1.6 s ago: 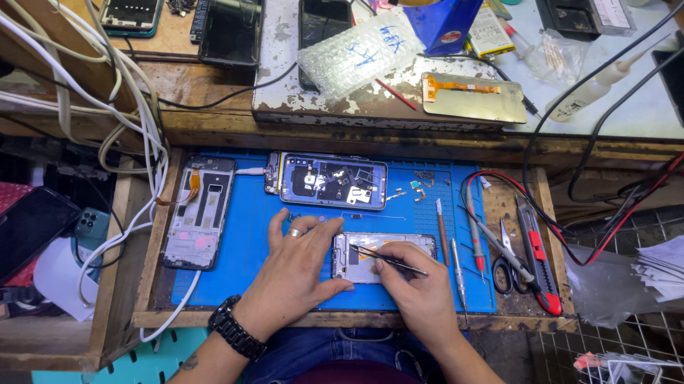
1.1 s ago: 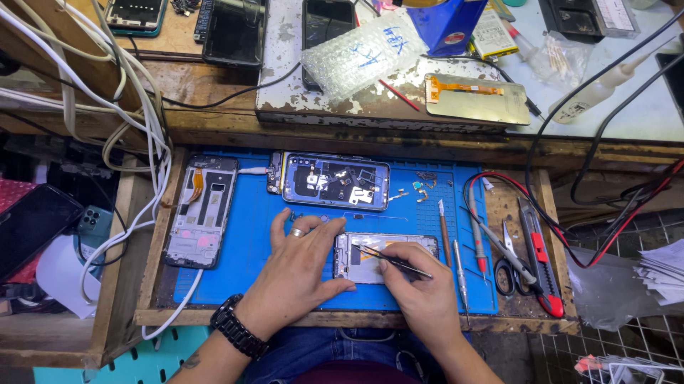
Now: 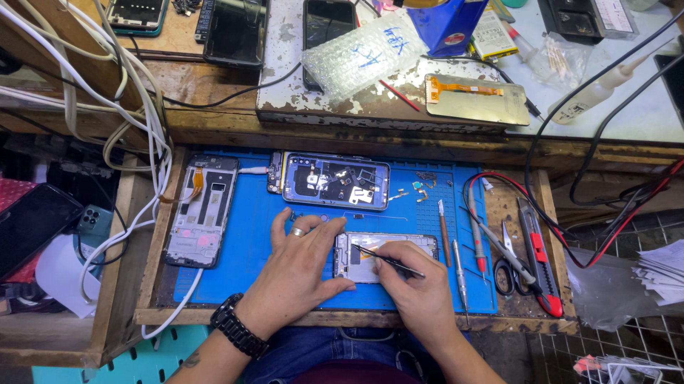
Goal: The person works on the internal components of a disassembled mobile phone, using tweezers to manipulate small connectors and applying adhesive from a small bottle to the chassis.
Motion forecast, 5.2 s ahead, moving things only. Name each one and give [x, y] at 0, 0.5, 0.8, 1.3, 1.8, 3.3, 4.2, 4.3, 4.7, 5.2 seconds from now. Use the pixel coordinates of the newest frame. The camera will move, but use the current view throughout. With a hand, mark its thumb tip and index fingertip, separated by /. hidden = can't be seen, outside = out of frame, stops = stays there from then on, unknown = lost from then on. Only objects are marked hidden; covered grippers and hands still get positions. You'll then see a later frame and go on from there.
black metal tweezers: [389, 261] [390, 261] [391, 259] [391, 260] [392, 261] [392, 265] [394, 267] [395, 266] [402, 261] [390, 277]

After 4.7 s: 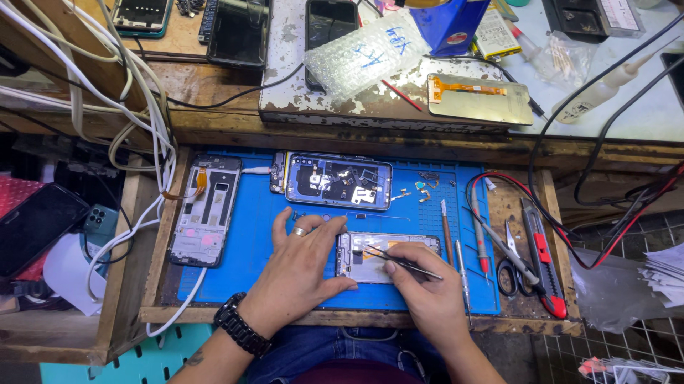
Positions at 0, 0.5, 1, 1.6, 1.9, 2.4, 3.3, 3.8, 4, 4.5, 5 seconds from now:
black metal tweezers: [404, 262] [392, 278] [395, 269] [396, 267] [398, 267] [398, 270] [397, 273] [398, 274] stops
right hand: [389, 268]/[388, 256] [381, 278]/[383, 265] [385, 272]/[385, 261] [387, 271]/[384, 263] [387, 270]/[384, 264] [387, 271]/[383, 268] [387, 276]/[383, 274] [387, 277]/[383, 275] stops

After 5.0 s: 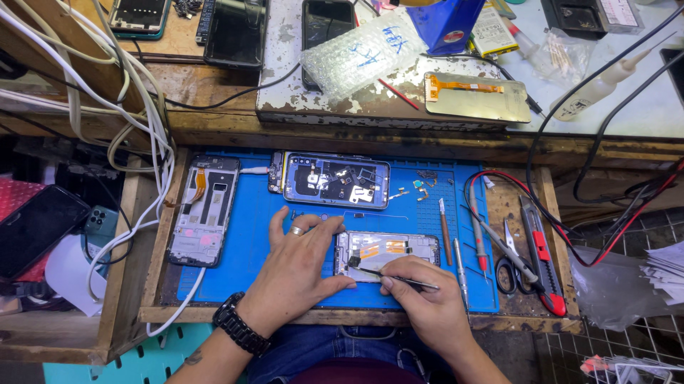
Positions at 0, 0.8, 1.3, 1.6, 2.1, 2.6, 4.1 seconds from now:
right hand: [388, 281]/[383, 278] [397, 279]/[396, 266] [389, 280]/[388, 269] [387, 278]/[386, 269] [389, 277]/[383, 272] [388, 278]/[382, 275] [390, 283]/[384, 279]

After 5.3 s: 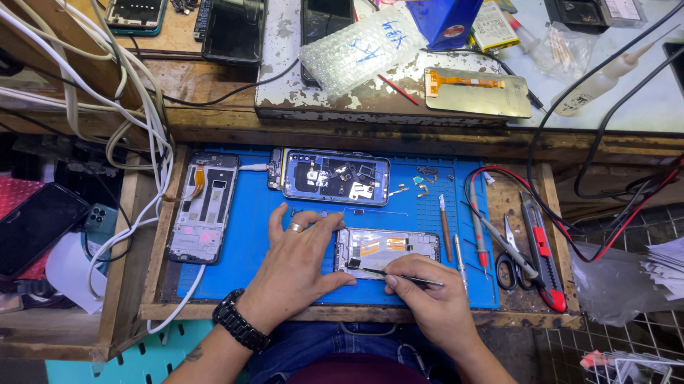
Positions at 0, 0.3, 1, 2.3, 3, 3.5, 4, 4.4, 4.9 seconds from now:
black metal tweezers: [402, 277] [402, 278] [422, 222] stops
small black adhesive pad: [353, 263] [352, 266] [376, 219] [387, 220] hidden hidden hidden hidden hidden
left hand: [353, 285]/[339, 214] [352, 286]/[339, 216] [351, 285]/[338, 217] [386, 268]/[378, 222] [385, 263]/[374, 227] [385, 263]/[375, 225] [386, 263]/[377, 224] [383, 265]/[379, 225] [388, 265]/[383, 218]
right hand: [392, 280]/[386, 278] [391, 282]/[387, 280] [411, 221]/[408, 217] [409, 224]/[405, 220] [405, 231]/[403, 227] [406, 230]/[405, 223] stops

